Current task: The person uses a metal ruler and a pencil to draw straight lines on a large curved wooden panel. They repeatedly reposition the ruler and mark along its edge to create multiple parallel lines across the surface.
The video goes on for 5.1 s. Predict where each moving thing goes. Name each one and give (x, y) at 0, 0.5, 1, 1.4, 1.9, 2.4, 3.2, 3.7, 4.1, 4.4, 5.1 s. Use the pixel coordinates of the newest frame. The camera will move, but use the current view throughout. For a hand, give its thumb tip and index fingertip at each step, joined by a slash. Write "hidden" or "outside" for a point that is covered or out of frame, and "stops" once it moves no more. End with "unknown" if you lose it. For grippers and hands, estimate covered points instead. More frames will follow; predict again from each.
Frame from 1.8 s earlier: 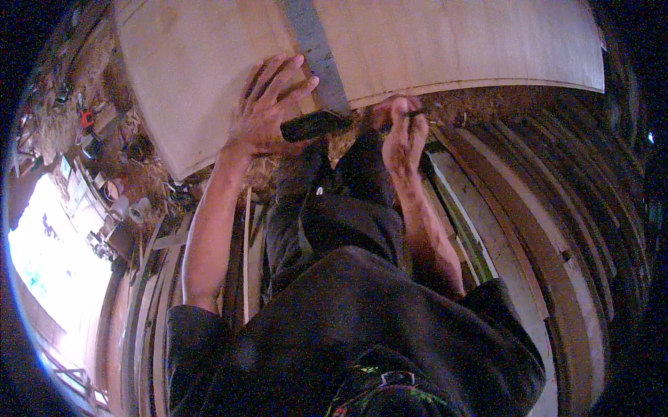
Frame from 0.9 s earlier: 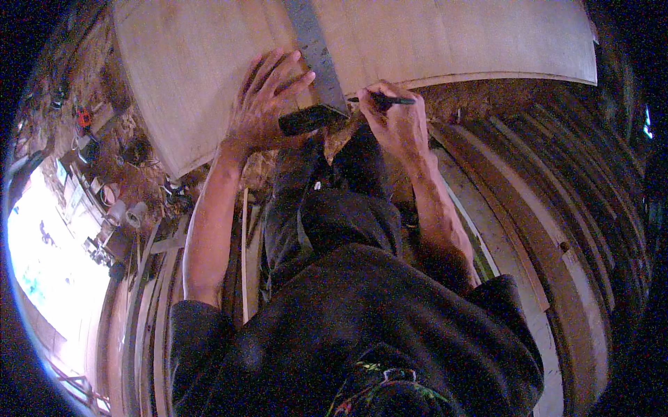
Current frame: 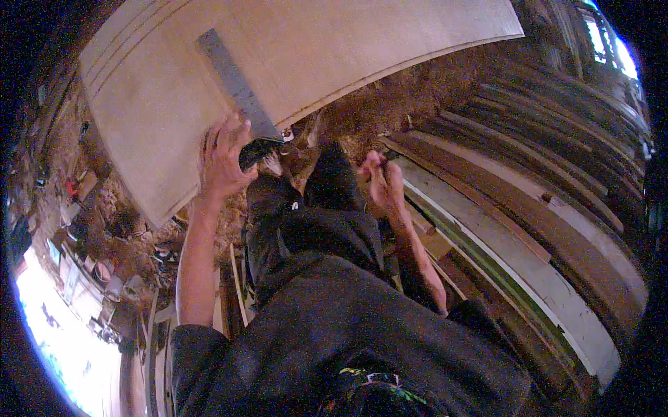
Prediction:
metal try square ruler with black handle: (244, 98) (201, 118) (243, 178) (228, 161) (226, 154) (228, 156) (230, 165) stops
black pencil: (387, 156) (391, 134) (348, 126) (331, 121) (328, 117) (331, 121) (354, 122) (307, 69) stops
left hand: (251, 162)/(248, 121) (181, 186)/(172, 176) (197, 221)/(170, 215) (187, 203)/(164, 209) (188, 195)/(160, 208) (190, 193)/(159, 210) (192, 193)/(163, 209) stops
right hand: (367, 152)/(365, 171) (370, 125)/(372, 131) (320, 129)/(318, 132) (302, 115)/(303, 118) (298, 109)/(303, 116) (301, 115)/(306, 123) (356, 84)/(341, 104) (264, 87)/(294, 85) stops

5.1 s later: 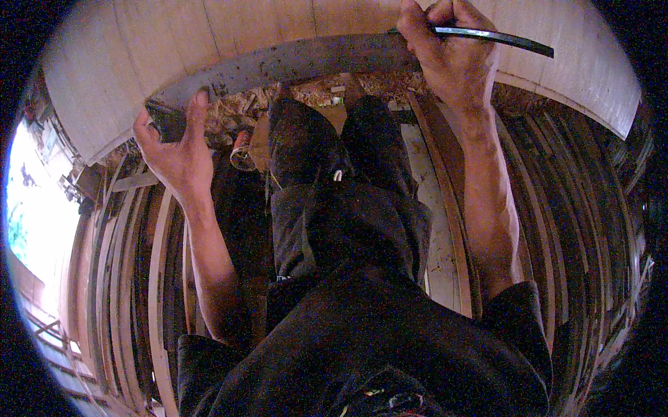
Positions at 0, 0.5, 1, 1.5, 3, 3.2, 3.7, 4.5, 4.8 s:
metal try square ruler with black handle: (267, 66) (188, 49) (353, 47) (360, 26) (361, 32) (364, 34) (366, 30) (363, 24) outside
black pencil: (474, 33) (527, 94) (417, 111) (420, 96) (420, 99) (454, 107) (445, 77) (453, 103) (439, 140)
left hand: (202, 92)/(152, 105) (140, 141)/(142, 133) (330, 139)/(336, 94) (303, 96)/(353, 27) (307, 104)/(351, 36) (315, 102)/(363, 38) (315, 86)/(363, 33) (321, 89)/(362, 23) (286, 85)/(308, 26)
right hand: (394, 3)/(441, 34) (534, 63)/(499, 58) (368, 110)/(363, 112) (381, 76)/(376, 85) (381, 76)/(375, 88) (452, 86)/(422, 89) (419, 54)/(423, 48) (428, 77)/(429, 79) (431, 120)/(419, 121)

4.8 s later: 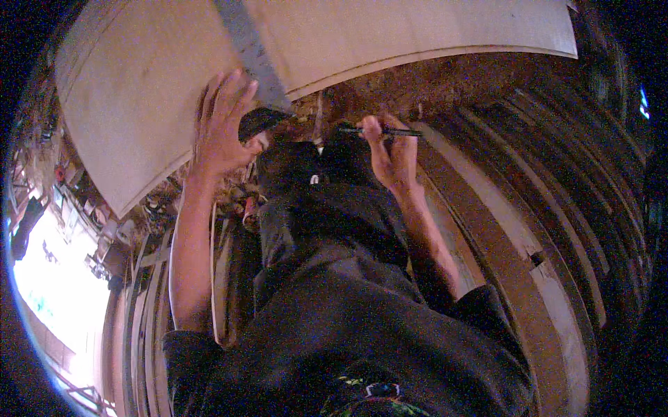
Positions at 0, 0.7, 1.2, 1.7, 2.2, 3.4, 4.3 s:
metal try square ruler with black handle: (254, 57) (316, 67) (322, 73) (304, 76) (316, 71) (299, 79) (298, 78)
black pencil: (384, 131) (455, 92) (430, 63) (420, 65) (429, 63) (423, 15) (419, 15)
left hand: (259, 129)/(258, 82) (239, 133)/(238, 131) (252, 115)/(222, 121) (249, 113)/(198, 122) (259, 105)/(204, 114) (257, 104)/(207, 110) (258, 102)/(204, 116)
right hand: (368, 118)/(365, 124) (437, 79)/(434, 81) (410, 57)/(402, 62) (395, 59)/(387, 65) (405, 55)/(396, 63) (382, 8)/(408, 23) (379, 10)/(408, 23)

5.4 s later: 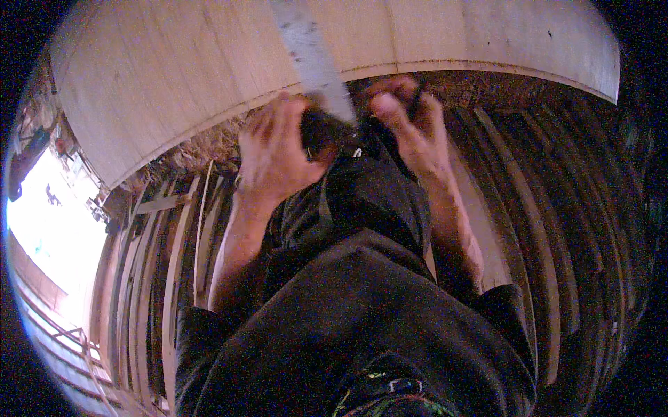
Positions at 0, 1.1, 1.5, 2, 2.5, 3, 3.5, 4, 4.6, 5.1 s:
metal try square ruler with black handle: (315, 65) (359, 36) (348, 35) (345, 37) (340, 37) (346, 39) (342, 37) (349, 38) stops
black pencil: (413, 104) (415, 82) (404, 81) (399, 80) (395, 80) (398, 77) (396, 78) (401, 76) (441, 81) (418, 73)
left hand: (321, 133)/(298, 102) (336, 105)/(310, 44) (319, 100)/(343, 36) (315, 100)/(341, 36) (319, 104)/(336, 38) (325, 101)/(342, 38) (319, 99)/(339, 37) (326, 98)/(344, 37) (332, 98)/(348, 35) (327, 95)/(348, 36)
right hand: (379, 90)/(373, 95) (379, 78)/(381, 86) (368, 74)/(370, 85) (363, 76)/(363, 83) (360, 78)/(361, 85) (366, 75)/(367, 86) (363, 75)/(367, 87) (369, 75)/(369, 84) (432, 65)/(413, 79) (393, 55)/(399, 54)

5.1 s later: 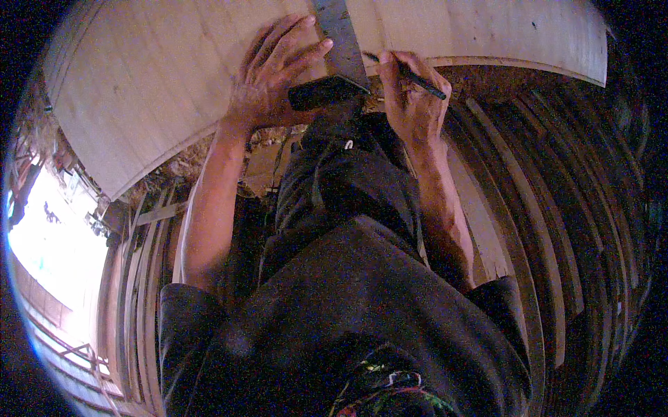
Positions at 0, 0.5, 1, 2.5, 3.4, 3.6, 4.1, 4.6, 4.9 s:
metal try square ruler with black handle: (340, 40) (331, 37) (301, 23) (297, 77) (282, 75) (281, 76) (272, 84) (261, 125) (264, 171)
black pencil: (407, 74) (399, 70) (437, 104) (423, 68) (399, 62) (397, 63) (419, 76) (377, 90) (385, 167)
left hand: (318, 101)/(335, 43) (310, 101)/(322, 43) (308, 127)/(310, 89) (242, 107)/(213, 111) (232, 104)/(200, 110) (230, 105)/(197, 113) (222, 111)/(194, 119) (211, 160)/(183, 164) (218, 204)/(189, 201)
right hand: (381, 58)/(386, 57) (376, 57)/(380, 59) (426, 94)/(421, 106) (391, 63)/(392, 69) (368, 57)/(367, 62) (366, 58)/(366, 63) (406, 53)/(391, 70) (332, 81)/(361, 91) (346, 153)/(373, 169)

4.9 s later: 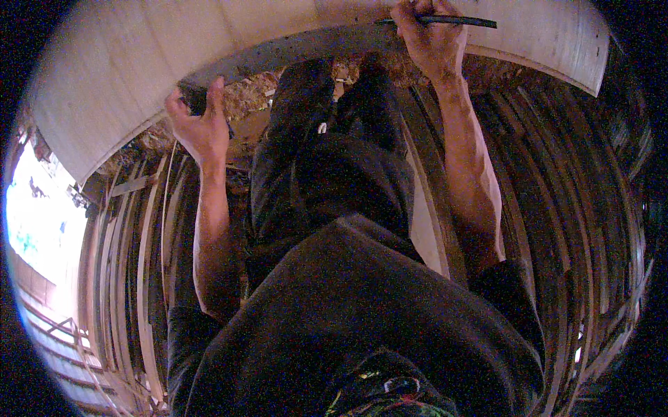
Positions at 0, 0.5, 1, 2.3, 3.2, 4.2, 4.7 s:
metal try square ruler with black handle: (284, 50) (295, 55) (303, 54) hidden hidden hidden hidden
black pencil: (436, 19) (437, 29) (442, 32) hidden hidden hidden hidden
left hand: (221, 80)/(183, 87) (235, 80)/(193, 87) (242, 79)/(200, 86) unknown
right hand: (396, 3)/(424, 21) (401, 13)/(426, 30) (405, 16)/(430, 33) unknown

